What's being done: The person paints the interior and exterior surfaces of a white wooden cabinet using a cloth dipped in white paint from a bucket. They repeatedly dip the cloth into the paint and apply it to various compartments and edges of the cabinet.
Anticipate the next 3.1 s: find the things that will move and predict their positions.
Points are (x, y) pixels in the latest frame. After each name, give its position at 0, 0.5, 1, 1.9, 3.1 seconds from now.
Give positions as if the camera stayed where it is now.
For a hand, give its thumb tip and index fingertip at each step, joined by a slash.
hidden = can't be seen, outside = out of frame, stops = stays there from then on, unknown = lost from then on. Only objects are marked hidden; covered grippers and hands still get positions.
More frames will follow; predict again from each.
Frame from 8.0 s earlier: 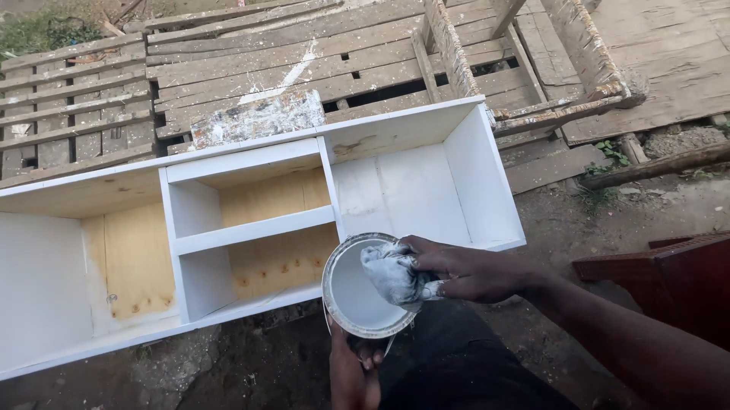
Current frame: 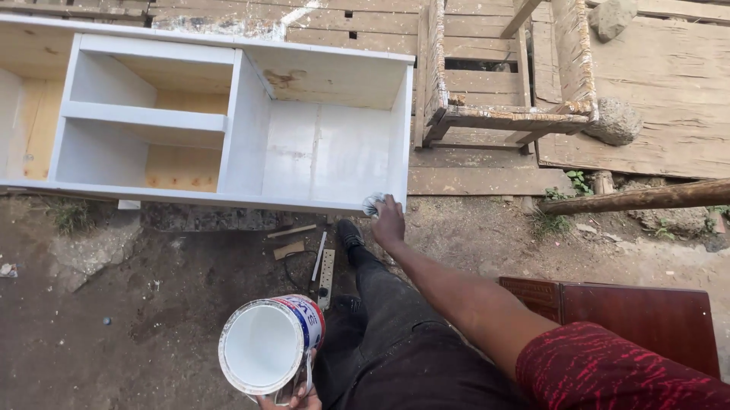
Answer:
paint-soaked cloth: (373, 205) (429, 203) (215, 190) (413, 186) (427, 207)
open can of white paint: (271, 341) (272, 405) (310, 409) (381, 263) (402, 259)
left hand: (255, 383)/(276, 364) outside outside (370, 282)/(381, 283) (394, 263)/(400, 269)
right hand: (374, 224)/(369, 209) (440, 210)/(436, 203) (221, 194)/(217, 192) (417, 189)/(412, 183) (429, 205)/(424, 205)

